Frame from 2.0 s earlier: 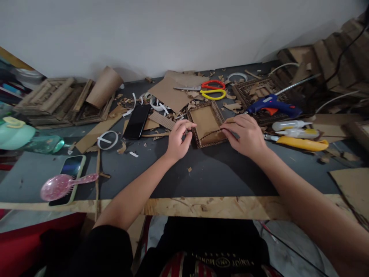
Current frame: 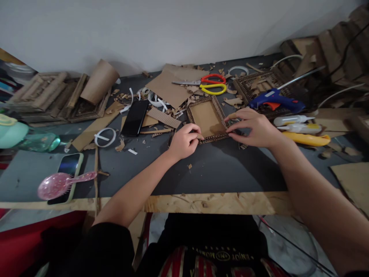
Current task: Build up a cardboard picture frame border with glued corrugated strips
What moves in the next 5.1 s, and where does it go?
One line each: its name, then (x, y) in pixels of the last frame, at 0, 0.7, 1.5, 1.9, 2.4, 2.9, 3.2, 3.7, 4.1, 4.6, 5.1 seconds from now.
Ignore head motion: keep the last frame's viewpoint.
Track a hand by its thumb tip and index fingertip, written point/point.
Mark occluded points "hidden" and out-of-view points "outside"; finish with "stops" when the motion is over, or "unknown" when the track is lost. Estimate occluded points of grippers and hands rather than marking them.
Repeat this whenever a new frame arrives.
red and yellow scissors: (206, 84) (206, 84) (206, 84) (206, 84) (206, 84) (206, 84) (206, 84) (206, 84) (206, 84) (221, 88) (258, 100)
thin corrugated cardboard strip: (213, 136) (213, 136) (206, 137) (208, 138) (208, 137) (210, 136) (214, 137) (212, 137) (210, 138) (210, 137) (204, 133)
left hand: (196, 136)/(200, 142) (199, 137)/(203, 138) (199, 141)/(200, 137) (197, 139)/(196, 138) (196, 138)/(195, 139) (211, 136)/(209, 136) (217, 137)/(217, 137) (216, 139)/(217, 138) (215, 136)/(215, 136) (214, 134)/(213, 135) (212, 132)/(208, 137)
right hand: (230, 133)/(227, 133) (226, 132)/(224, 135) (223, 134)/(217, 135) (222, 135)/(219, 137) (225, 131)/(220, 136) (302, 125)/(311, 115) (309, 130)/(310, 118) (241, 130)/(233, 126) (206, 84)/(215, 87) unknown

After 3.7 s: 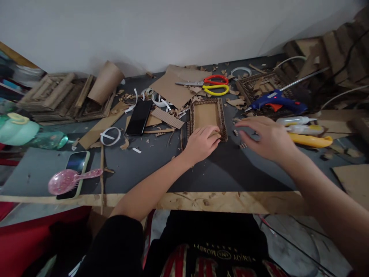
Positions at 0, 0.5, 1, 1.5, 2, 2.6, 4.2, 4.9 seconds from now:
red and yellow scissors: (209, 85) (209, 85) (223, 90) (259, 103) (245, 135) (236, 156) (229, 83) (230, 87)
thin corrugated cardboard strip: (214, 138) (212, 138) (212, 137) (207, 133) (201, 128) (200, 127) (212, 139) (216, 138)
left hand: (219, 139)/(220, 139) (218, 136)/(218, 137) (216, 135)/(216, 135) (215, 132)/(211, 137) (211, 127)/(209, 130) (209, 125)/(207, 132) (219, 138)/(219, 138) (220, 139)/(217, 141)
right hand: (243, 131)/(236, 127) (209, 86)/(218, 88) unknown

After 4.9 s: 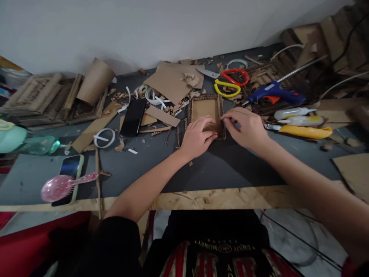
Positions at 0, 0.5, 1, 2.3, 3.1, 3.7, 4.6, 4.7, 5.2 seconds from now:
thin corrugated cardboard strip: (214, 134) (207, 135) stops
left hand: (218, 135)/(215, 137) (199, 137)/(199, 130) (202, 138)/(199, 136) (202, 139)/(199, 135) (203, 138)/(199, 136) (202, 137)/(200, 135) (209, 135)/(202, 138) (209, 135)/(202, 138) (207, 140)/(199, 136)
right hand: (226, 120)/(220, 121) (214, 139)/(212, 131) (218, 135)/(215, 133) (222, 132)/(217, 131) (223, 133)/(217, 132) (219, 135)/(212, 132) stops

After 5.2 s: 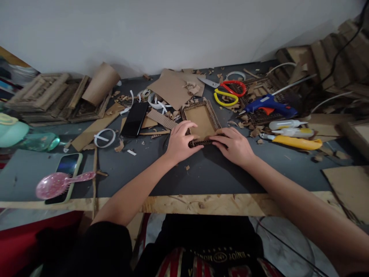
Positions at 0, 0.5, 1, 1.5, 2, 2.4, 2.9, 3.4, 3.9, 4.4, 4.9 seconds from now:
blue hot glue gun: (268, 104) (268, 104) (268, 104) (268, 104) (261, 104) (251, 107) (234, 119) (237, 118) (239, 118) (242, 116) (243, 118)
left hand: (204, 145)/(197, 141) (201, 143)/(195, 143) (200, 143)/(194, 144) (201, 143)/(198, 140) (201, 141)/(197, 141) (199, 139)/(195, 139) stops
right hand: (214, 141)/(208, 138) (215, 140)/(208, 139) (213, 140)/(209, 139) (266, 105)/(286, 91) (259, 111)/(270, 108) (244, 118)/(254, 109) (236, 128)/(237, 113) (238, 127)/(239, 114) (241, 126)/(240, 114) (244, 124)/(244, 114) (245, 124)/(244, 113)

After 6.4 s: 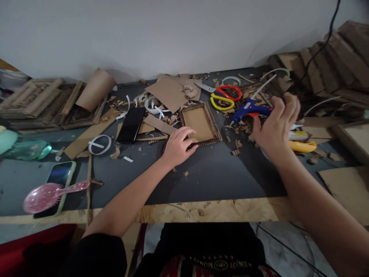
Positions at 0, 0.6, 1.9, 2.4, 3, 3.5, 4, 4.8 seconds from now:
left hand: (197, 143)/(194, 145) (199, 143)/(196, 140) (206, 143)/(203, 143) (205, 143)/(201, 144) (207, 143)/(205, 144) (197, 144)/(195, 144) (191, 147)/(190, 141) (194, 145)/(192, 143)
right hand: (251, 119)/(267, 95) (215, 142)/(210, 139) (216, 142)/(211, 140) (216, 141)/(210, 139) (214, 141)/(209, 142) (214, 143)/(209, 142) (249, 118)/(257, 104) (253, 109)/(267, 100)

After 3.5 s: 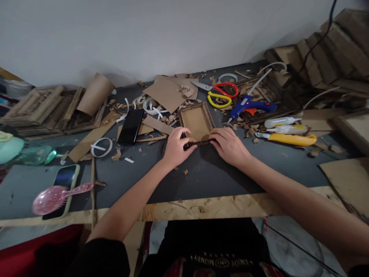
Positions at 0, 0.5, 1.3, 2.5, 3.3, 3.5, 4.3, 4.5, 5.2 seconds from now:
blue hot glue gun: (247, 105) (247, 104) (250, 100) (224, 120) stops
right hand: (212, 140)/(207, 139) (246, 113)/(253, 99) (250, 104)/(264, 95) (227, 127)/(230, 114) (228, 126)/(229, 114) (228, 126)/(229, 114) (232, 125)/(232, 114) stops

